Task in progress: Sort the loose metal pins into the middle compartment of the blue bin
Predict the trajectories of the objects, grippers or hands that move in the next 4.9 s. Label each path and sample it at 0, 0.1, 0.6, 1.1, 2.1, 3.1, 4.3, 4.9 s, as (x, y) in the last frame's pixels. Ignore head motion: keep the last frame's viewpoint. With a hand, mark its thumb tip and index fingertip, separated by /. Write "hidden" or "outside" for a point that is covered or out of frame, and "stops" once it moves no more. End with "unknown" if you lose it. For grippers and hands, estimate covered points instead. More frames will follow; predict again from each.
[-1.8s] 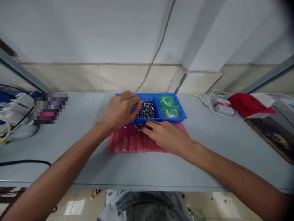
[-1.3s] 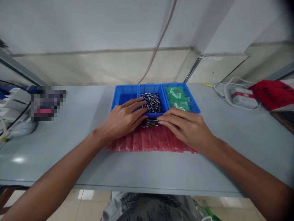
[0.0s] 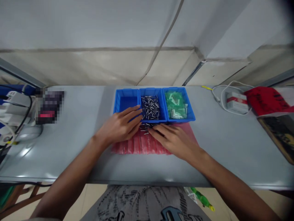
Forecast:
left hand: (139, 124)/(144, 118) (138, 124)/(144, 118) (139, 121)/(143, 117) (141, 124)/(145, 118) (149, 135)/(151, 129) unknown
right hand: (158, 134)/(150, 130) (158, 134)/(150, 132) (161, 129)/(156, 126) (160, 133)/(149, 128) (161, 134)/(161, 132) (170, 124)/(167, 113) (158, 133)/(152, 131) (161, 132)/(154, 131)

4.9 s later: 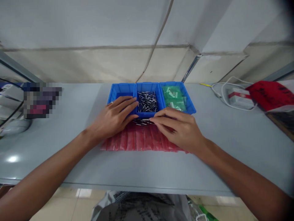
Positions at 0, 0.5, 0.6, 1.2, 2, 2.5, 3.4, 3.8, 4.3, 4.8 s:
left hand: (138, 118)/(142, 103) (139, 121)/(140, 120) (140, 122)/(141, 119) (141, 122)/(140, 119) (138, 118)/(142, 108) (134, 116)/(141, 111) (135, 116)/(142, 111) (142, 127)/(147, 125) (140, 122)/(142, 122) (142, 127)/(142, 124)
right hand: (159, 122)/(150, 122) (154, 122)/(151, 118) (154, 122)/(152, 118) (155, 121)/(156, 118) (167, 113)/(161, 110) (177, 123)/(170, 125) (165, 124)/(156, 124) (160, 122)/(160, 118) (159, 124)/(158, 120) (159, 125)/(158, 121)

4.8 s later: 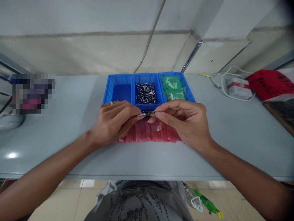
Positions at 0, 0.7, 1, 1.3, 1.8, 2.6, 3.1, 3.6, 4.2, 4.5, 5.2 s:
left hand: (141, 118)/(140, 115) (134, 110)/(132, 113) (135, 112)/(133, 114) (138, 117)/(139, 114) (136, 116)/(142, 115) (137, 116)/(137, 115) (137, 114)/(136, 115) (138, 117)/(128, 119) (137, 109)/(141, 96) (134, 108)/(140, 103) (143, 125)/(148, 123)
right hand: (157, 115)/(157, 111) (156, 117)/(148, 115) (157, 115)/(145, 109) (156, 116)/(149, 110) (153, 119)/(149, 108) (158, 114)/(158, 112) (156, 118)/(157, 113) (154, 115)/(156, 112) (151, 121)/(142, 119) (153, 119)/(142, 116) (148, 127)/(147, 105)

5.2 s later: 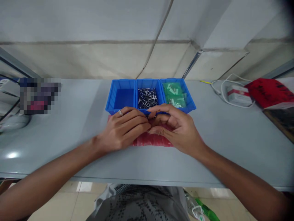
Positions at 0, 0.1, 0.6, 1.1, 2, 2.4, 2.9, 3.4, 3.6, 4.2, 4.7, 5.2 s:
metal pin: hidden hidden hidden hidden hidden hidden (150, 106) (149, 111) (146, 116) (145, 115) (145, 116) hidden
left hand: (145, 129)/(150, 126) (142, 121)/(145, 120) (144, 121)/(143, 116) (140, 117)/(141, 117) (126, 97)/(130, 84) (123, 90)/(132, 92) (139, 113)/(142, 97) (141, 116)/(147, 99) (141, 119)/(146, 116) (141, 119)/(141, 113) (140, 120)/(141, 117) (134, 115)/(134, 120)
right hand: (149, 130)/(149, 110) (152, 126)/(151, 112) (159, 119)/(159, 114) (158, 120)/(157, 115) (133, 127)/(128, 128) unknown

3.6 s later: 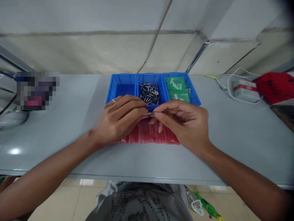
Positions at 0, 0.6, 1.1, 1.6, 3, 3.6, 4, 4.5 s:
left hand: (143, 117)/(147, 113) (142, 117)/(143, 111) (141, 118)/(142, 115) (135, 113)/(135, 118) (138, 116)/(136, 119) (140, 118)/(145, 114) (140, 117)/(136, 119) (134, 113)/(124, 122)
right hand: (156, 115)/(155, 111) (159, 116)/(159, 111) (160, 116)/(161, 112) (168, 108)/(163, 91) (158, 121)/(150, 119) (160, 115)/(159, 110) (161, 116)/(161, 112) unknown

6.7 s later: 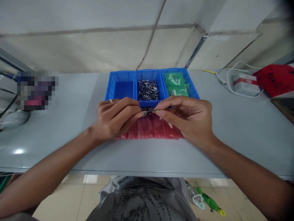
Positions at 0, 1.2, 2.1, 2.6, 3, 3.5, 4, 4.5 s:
left hand: (139, 113)/(139, 113) (141, 115)/(146, 107) (131, 101)/(132, 102) (136, 106)/(143, 101) (136, 106)/(143, 102) (135, 107)/(142, 97) (135, 109)/(141, 104) (137, 111)/(143, 106)
right hand: (157, 112)/(158, 109) (158, 111)/(152, 109) (168, 95)/(164, 87) (158, 118)/(147, 115) (152, 116)/(147, 115) (150, 121)/(142, 120) (155, 115)/(146, 114) (153, 121)/(142, 120)

